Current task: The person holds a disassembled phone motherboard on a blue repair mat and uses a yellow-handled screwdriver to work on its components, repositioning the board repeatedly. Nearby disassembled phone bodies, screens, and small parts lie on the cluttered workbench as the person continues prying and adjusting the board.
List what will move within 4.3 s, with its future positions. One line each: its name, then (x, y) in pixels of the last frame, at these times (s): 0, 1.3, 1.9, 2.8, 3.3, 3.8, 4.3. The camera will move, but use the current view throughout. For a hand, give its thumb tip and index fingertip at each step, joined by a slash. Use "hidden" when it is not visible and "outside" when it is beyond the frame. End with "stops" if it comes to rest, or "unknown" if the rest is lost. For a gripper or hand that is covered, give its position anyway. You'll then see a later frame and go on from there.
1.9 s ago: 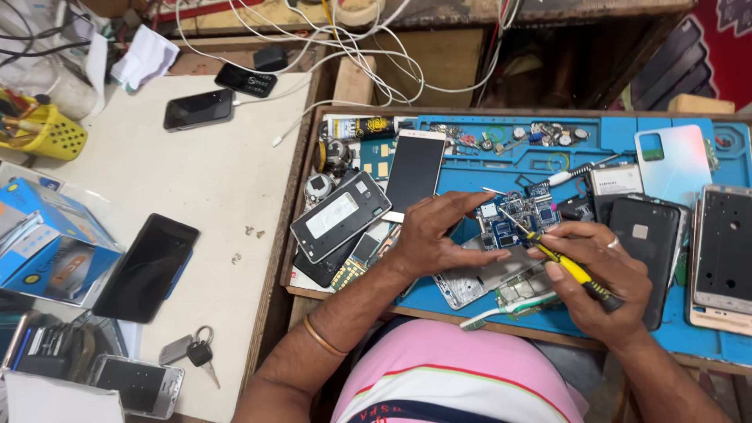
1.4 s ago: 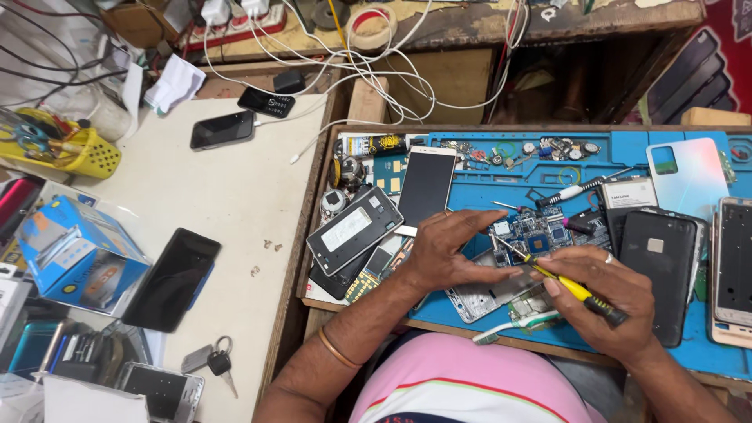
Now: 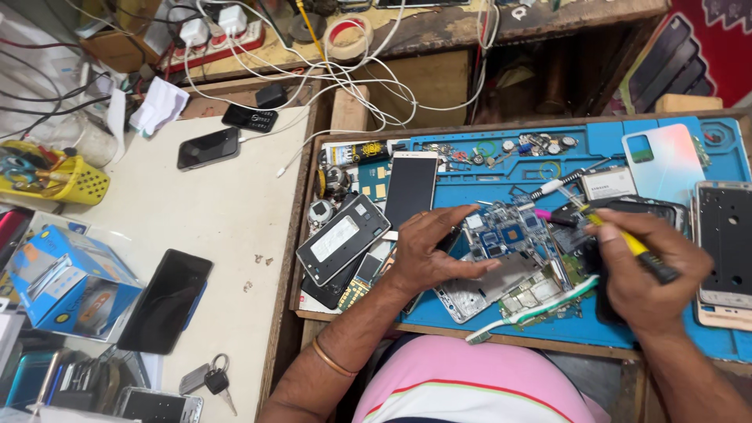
yellow-handled screwdriver: (623, 237) (594, 238) (591, 238) (608, 244) (613, 253) (633, 231) (561, 281)
right hand: (606, 229)/(601, 222) (569, 240)/(569, 221) (564, 244)/(566, 225) (590, 236)/(588, 220) (586, 244)/(583, 232) (607, 221)/(603, 213) (536, 276)/(535, 259)

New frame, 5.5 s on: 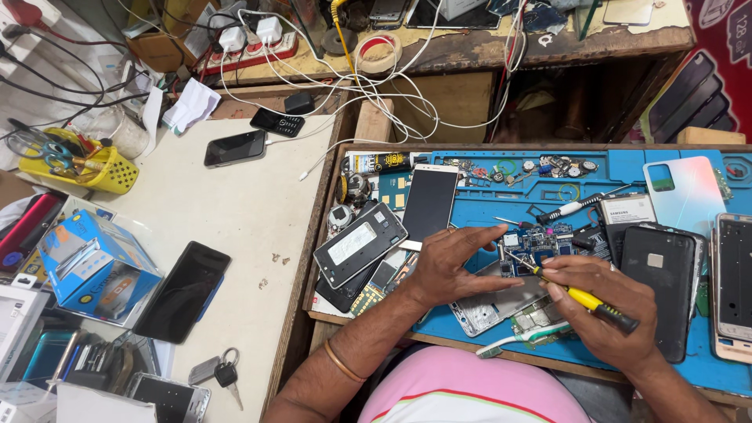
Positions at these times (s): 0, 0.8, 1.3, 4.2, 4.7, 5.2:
blue phone motherboard: (538, 250) (528, 233) (534, 249) (543, 256) stops
yellow-handled screwdriver: (576, 295) (637, 277) (629, 284) hidden hidden hidden
left hand: (515, 288)/(506, 228) (505, 273)/(486, 207) (509, 285)/(491, 218) (525, 288)/(515, 229) stops
right hand: (554, 290)/(553, 274) (612, 264)/(608, 255) (604, 273)/(603, 264) unknown

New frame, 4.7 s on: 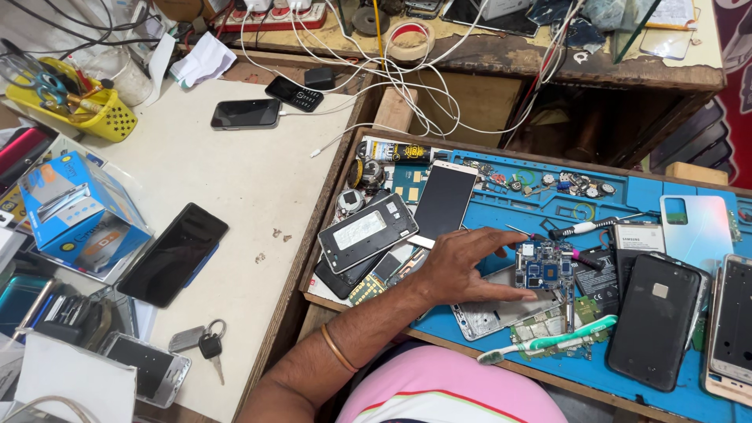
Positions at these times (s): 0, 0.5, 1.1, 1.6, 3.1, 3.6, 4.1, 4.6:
blue phone motherboard: (549, 269) (553, 266) (546, 260) (551, 265) (550, 259) (549, 259) (548, 260) (540, 250)
yellow-handled screwdriver: hidden hidden (606, 290) (599, 297) (590, 297) (585, 303) (583, 307) (618, 301)
left hand: (525, 301)/(524, 239) (522, 300)/(524, 236) (524, 301)/(517, 235) (525, 301)/(520, 239) (523, 296)/(520, 233) (520, 295)/(520, 230) (522, 296)/(520, 230) (515, 282)/(503, 221)

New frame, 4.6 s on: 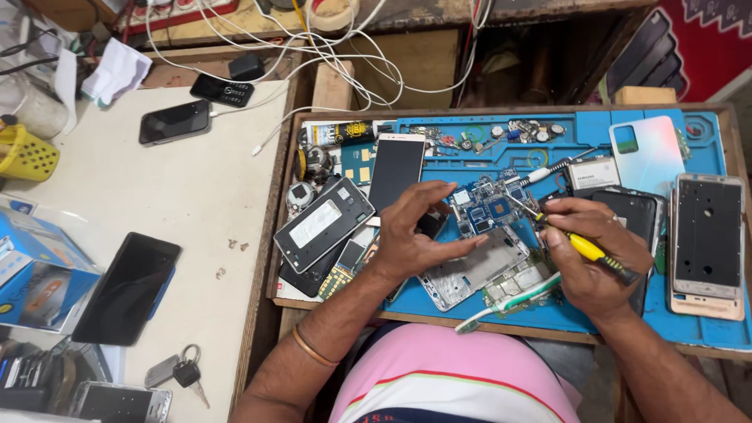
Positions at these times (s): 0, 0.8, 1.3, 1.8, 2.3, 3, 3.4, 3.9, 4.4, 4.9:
blue phone motherboard: (497, 206) (500, 218) (509, 217) (510, 217) (512, 212) (514, 211) (508, 207) (508, 209) (506, 207) (501, 216)
yellow-handled screwdriver: (579, 242) (558, 224) (571, 222) (573, 224) (573, 219) (578, 215) (542, 262) (542, 256) (544, 251) (541, 267)
left hand: (479, 243)/(456, 183) (477, 251)/(464, 185) (457, 215)/(466, 183) (461, 219)/(468, 192) (466, 216)/(472, 184) (483, 248)/(472, 179) stops
right hand: (552, 230)/(556, 218) (536, 222)/(537, 205) (542, 217)/(549, 202) (543, 219)/(551, 203) (544, 216)/(552, 200) (553, 210)/(561, 196) (528, 249)/(527, 231) (524, 248)/(518, 233) (524, 248)/(517, 232) (520, 267)/(513, 254)

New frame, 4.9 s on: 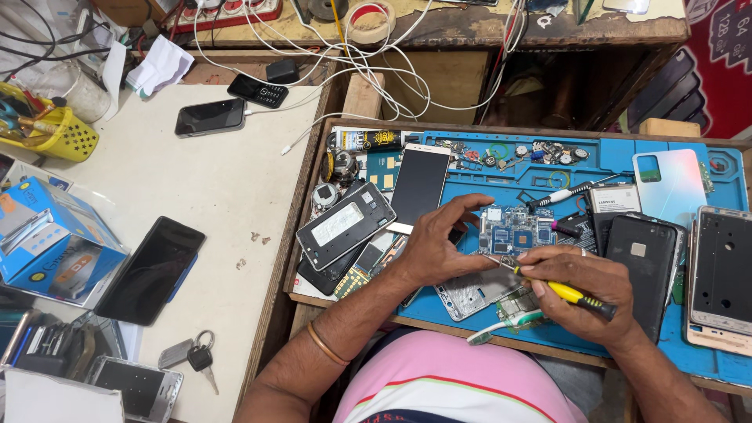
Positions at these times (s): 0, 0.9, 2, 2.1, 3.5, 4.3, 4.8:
blue phone motherboard: (521, 235) (512, 231) (529, 233) (528, 234) (521, 223) (513, 214) (518, 223)
yellow-handled screwdriver: (558, 289) (599, 266) (583, 247) (583, 248) (549, 277) (580, 243) (572, 255)
left hand: (497, 267)/(491, 197) (495, 262)/(487, 198) (501, 269)/(494, 200) (501, 269)/(494, 202) (497, 259)/(487, 197) (491, 248)/(473, 182) (467, 214)/(475, 196)
right hand: (536, 286)/(530, 273) (580, 253)/(578, 237) (558, 240)/(544, 248) (560, 240)/(545, 247) (535, 275)/(529, 254) (564, 243)/(559, 230) (546, 248)/(540, 246)

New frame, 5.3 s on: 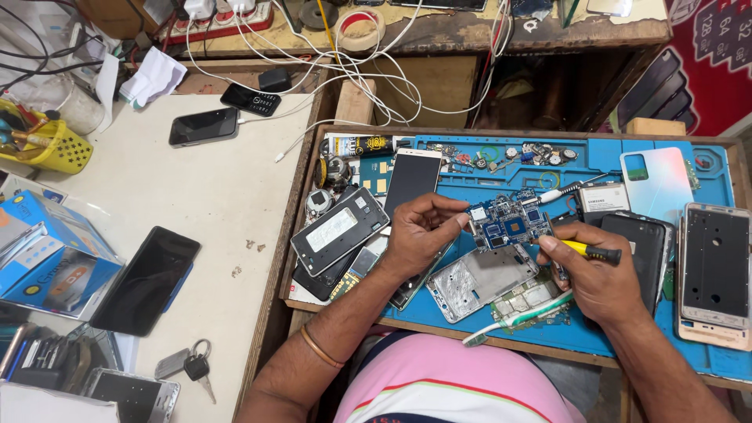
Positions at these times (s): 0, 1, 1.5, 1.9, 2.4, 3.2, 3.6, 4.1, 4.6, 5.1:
left hand: (463, 221)/(465, 209) (460, 221)/(460, 213) (461, 220)/(461, 211) (474, 230)/(471, 205) (466, 215)/(470, 206) (471, 223)/(477, 220) (469, 221)/(474, 222) (468, 221)/(472, 221) (481, 236)/(482, 199) (493, 269)/(484, 201)
right hand: (547, 242)/(539, 243) (541, 249)/(529, 255) (539, 253)/(529, 260) (549, 245)/(536, 254) (549, 248)/(537, 255) (559, 244)/(547, 255) (550, 251)/(540, 255) (540, 259)/(539, 266) (553, 247)/(541, 256) (554, 242)/(541, 247)

